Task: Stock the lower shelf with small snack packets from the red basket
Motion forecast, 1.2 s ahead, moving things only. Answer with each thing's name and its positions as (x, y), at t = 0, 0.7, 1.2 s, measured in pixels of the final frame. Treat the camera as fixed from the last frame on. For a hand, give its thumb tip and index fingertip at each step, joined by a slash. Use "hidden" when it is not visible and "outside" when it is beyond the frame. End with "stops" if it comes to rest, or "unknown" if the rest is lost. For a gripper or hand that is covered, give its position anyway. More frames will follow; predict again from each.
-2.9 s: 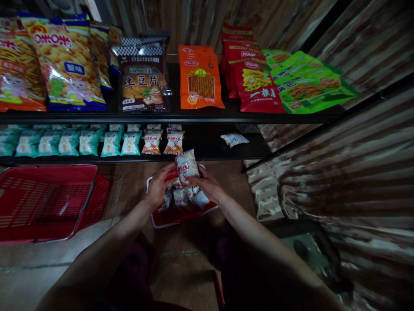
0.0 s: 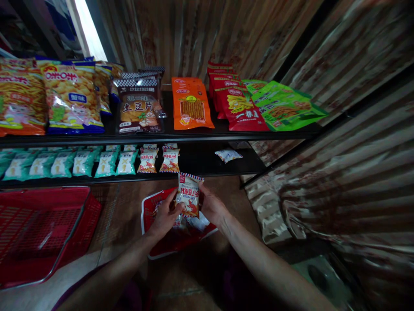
small white and orange snack packet: (189, 194) (200, 190) (200, 159)
left hand: (183, 203)/(180, 188) (196, 199)/(190, 185) (198, 163)/(193, 158)
right hand: (197, 184)/(192, 187) (207, 199)/(206, 193) (205, 167)/(207, 164)

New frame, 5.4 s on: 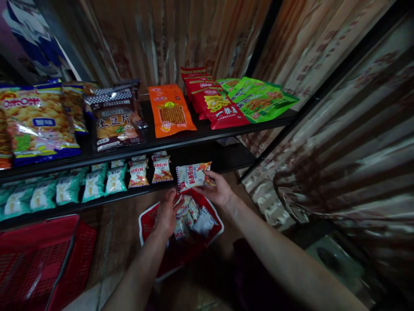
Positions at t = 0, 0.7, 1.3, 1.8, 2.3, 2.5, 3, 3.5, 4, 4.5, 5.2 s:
small white and orange snack packet: (193, 176) (181, 191) (178, 184) (177, 189) (179, 190) (179, 189) (177, 188) (177, 189) (177, 187) (175, 182) (170, 184)
left hand: (174, 188)/(175, 188) (173, 183)/(167, 180) (169, 180)/(168, 180) (165, 180)/(162, 182) (167, 181)/(166, 183) (170, 183)/(168, 185) (166, 182)/(162, 187) (163, 182)/(163, 182) (163, 182)/(163, 182) (165, 181)/(162, 184) (153, 173)/(162, 173)
right hand: (203, 173)/(201, 171) (192, 183)/(194, 186) (191, 186)/(189, 189) (185, 198)/(188, 195) (186, 195)/(189, 194) (186, 194)/(189, 192) (181, 202)/(184, 201) (180, 201)/(185, 199) (182, 201)/(185, 197) (185, 198)/(187, 190) (187, 204)/(176, 204)

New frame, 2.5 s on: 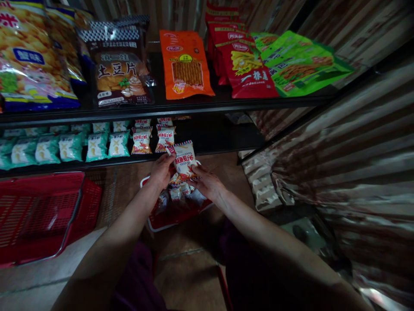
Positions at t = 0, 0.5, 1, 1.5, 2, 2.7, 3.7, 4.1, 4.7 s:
small white and orange snack packet: (184, 161) (183, 159) (183, 160) (184, 158) (182, 153) (177, 155) (185, 170) (188, 171) (194, 167)
left hand: (177, 154)/(174, 155) (172, 152)/(168, 157) (168, 152)/(168, 152) (169, 152)/(169, 152) (171, 151)/(168, 153) (160, 141)/(169, 142) (174, 152)/(177, 154) (177, 153)/(181, 157) (188, 163)/(190, 161)
right hand: (191, 166)/(194, 165) (186, 173)/(189, 173) (186, 172)/(190, 170) (189, 171)/(192, 168) (191, 169)/(193, 162) (191, 175)/(181, 174) (199, 153)/(196, 155) (200, 152)/(200, 155) (205, 149)/(207, 151)

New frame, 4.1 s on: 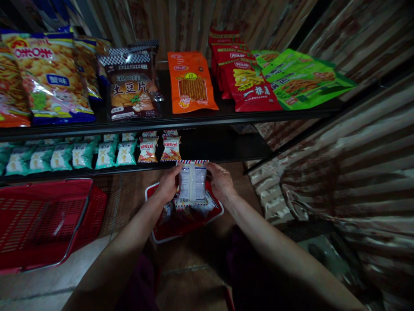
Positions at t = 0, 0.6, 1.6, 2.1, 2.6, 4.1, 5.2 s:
small white and orange snack packet: (192, 181) (198, 177) (198, 177) (187, 166) (182, 163) (192, 166) (189, 170)
left hand: (182, 164)/(185, 167) (192, 174)/(194, 171) (195, 176)/(195, 173) (183, 165)/(183, 164) (182, 163)/(180, 161) (178, 162)/(177, 163) (173, 162)/(172, 163)
right hand: (204, 163)/(204, 165) (209, 160)/(211, 162) (210, 158)/(211, 162) (208, 168)/(205, 164) (187, 192)/(185, 171) (201, 170)/(201, 171) (191, 184)/(192, 180)

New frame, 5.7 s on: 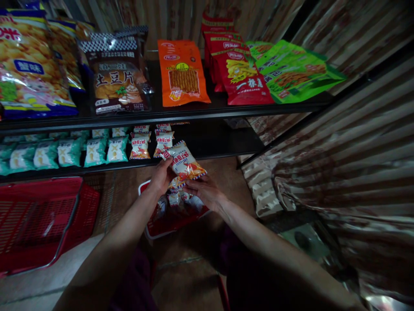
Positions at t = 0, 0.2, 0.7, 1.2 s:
left hand: (174, 158)/(173, 158) (179, 160)/(176, 157) (186, 166)/(183, 160) (190, 168)/(188, 161)
right hand: (186, 181)/(188, 177) (186, 182)/(189, 179) (198, 165)/(198, 163) (200, 166)/(202, 164)

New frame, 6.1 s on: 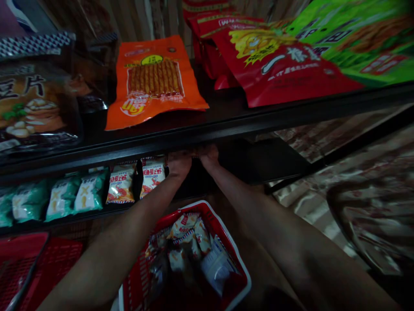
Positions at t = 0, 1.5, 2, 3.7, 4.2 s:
small white and orange snack packet: hidden hidden (229, 170) (181, 209) (201, 203)
left hand: (184, 152)/(185, 146) (202, 183)/(208, 174) (214, 176)/(218, 167) (174, 207)/(172, 203) (190, 220)/(185, 205)

